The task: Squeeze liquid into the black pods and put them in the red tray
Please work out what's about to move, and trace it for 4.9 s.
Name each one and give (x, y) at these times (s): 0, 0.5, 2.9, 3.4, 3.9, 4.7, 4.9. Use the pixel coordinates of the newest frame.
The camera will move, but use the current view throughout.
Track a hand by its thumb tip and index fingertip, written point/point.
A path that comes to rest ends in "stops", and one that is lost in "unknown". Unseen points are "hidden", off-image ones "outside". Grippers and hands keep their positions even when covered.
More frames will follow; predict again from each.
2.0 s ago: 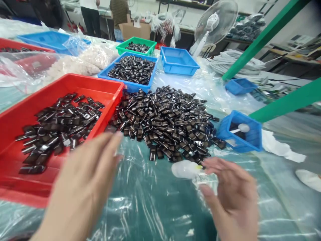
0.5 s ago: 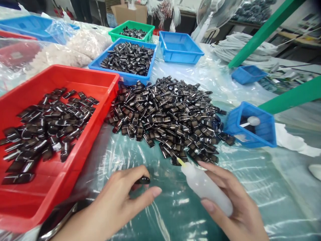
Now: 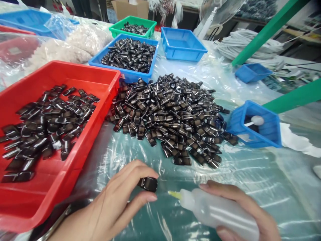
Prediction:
translucent squeeze bottle with yellow nozzle: (213, 202) (216, 216) hidden hidden hidden hidden (210, 210)
glossy black pod: (148, 183) (153, 198) (152, 207) (152, 210) (152, 210) (156, 195) (152, 193)
left hand: (151, 190)/(159, 179) (155, 207)/(164, 193) (162, 218)/(162, 197) (161, 223)/(162, 199) (160, 224)/(161, 201) (149, 201)/(164, 186) (150, 203)/(158, 181)

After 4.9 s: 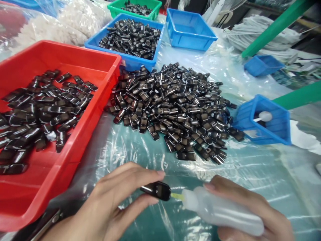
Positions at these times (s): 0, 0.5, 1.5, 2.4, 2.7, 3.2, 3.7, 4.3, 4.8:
translucent squeeze bottle with yellow nozzle: (224, 212) (220, 208) (222, 212) (208, 169) (208, 167) stops
glossy black pod: (157, 190) (159, 194) (161, 201) (149, 184) (146, 183) (147, 186) (150, 194) (154, 197) hidden
left hand: (154, 200)/(164, 178) (155, 201)/(165, 189) (155, 204)/(165, 194) (149, 190)/(159, 175) (147, 189)/(157, 177) (149, 193)/(157, 184) (150, 200)/(159, 188) (152, 204)/(163, 194) unknown
right hand: (216, 229)/(205, 191) (213, 228)/(201, 187) (216, 228)/(202, 190) (199, 174)/(200, 156) (205, 193)/(203, 189) (174, 180)/(170, 183) (169, 185)/(166, 198) (166, 187)/(157, 188) (214, 180)/(252, 160)

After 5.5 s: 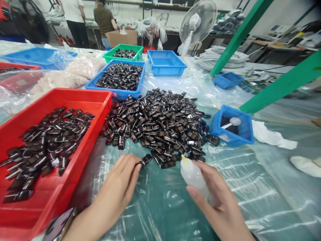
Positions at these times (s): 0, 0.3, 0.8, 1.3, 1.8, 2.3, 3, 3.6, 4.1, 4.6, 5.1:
translucent squeeze bottle with yellow nozzle: (193, 177) (190, 185) (190, 195) (189, 199) (188, 200) (187, 200) (188, 201) (189, 201) (185, 175) (180, 172) (180, 167)
glossy black pod: hidden (133, 185) (138, 178) (142, 189) (142, 193) (142, 193) (143, 193) (144, 196) (121, 165) (122, 170) (124, 173)
left hand: (139, 165)/(143, 166) (141, 178)/(134, 193) (132, 181)/(145, 177) (138, 191)/(150, 181) (140, 197)/(150, 187) (140, 195)/(149, 184) (137, 200)/(150, 179) (136, 200)/(150, 182) (117, 167)/(129, 163) (118, 173)/(130, 169) (121, 173)/(133, 168)
right hand: (189, 182)/(190, 164) (186, 190)/(183, 168) (191, 200)/(182, 182) (184, 204)/(180, 185) (188, 209)/(182, 188) (184, 208)/(179, 188) unknown

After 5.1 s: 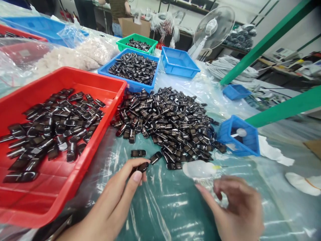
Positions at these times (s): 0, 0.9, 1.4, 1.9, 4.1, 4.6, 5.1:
translucent squeeze bottle with yellow nozzle: (199, 169) (199, 169) (199, 169) (199, 169) hidden hidden (206, 206)
glossy black pod: (141, 167) (153, 190) (155, 193) hidden hidden hidden hidden
glossy black pod: (138, 153) (138, 153) (138, 153) (138, 153) (157, 196) (157, 198) (157, 199)
left hand: (140, 167)/(149, 163) (148, 196)/(165, 179) (151, 199)/(165, 184) (119, 163)/(131, 139) (167, 204)/(165, 190) (166, 208)/(165, 190) (166, 208)/(164, 191)
right hand: (197, 185)/(212, 181) (166, 184)/(165, 190) (164, 191)/(160, 186) (256, 207)/(269, 197) unknown

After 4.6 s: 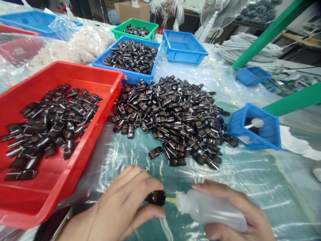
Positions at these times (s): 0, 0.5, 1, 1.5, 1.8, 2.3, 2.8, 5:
translucent squeeze bottle with yellow nozzle: hidden (212, 210) (214, 209) (216, 210) (216, 211) (216, 210) (213, 175) (208, 172)
glossy black pod: (156, 197) (156, 198) (157, 194) (160, 197) (160, 200) (161, 200) (139, 171) hidden
left hand: (164, 211)/(163, 190) (164, 211)/(163, 191) (157, 200)/(164, 185) (157, 206)/(166, 183) (159, 207)/(168, 187) (157, 208)/(167, 186) (133, 173)/(149, 161) unknown

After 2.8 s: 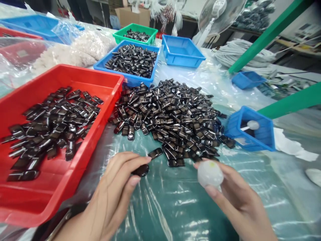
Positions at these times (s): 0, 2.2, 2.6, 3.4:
translucent squeeze bottle with yellow nozzle: (210, 175) (206, 171) (202, 171) (215, 192)
right hand: (204, 182)/(203, 163) (243, 190)/(270, 170) (200, 178)/(204, 163) (212, 198)/(203, 175)

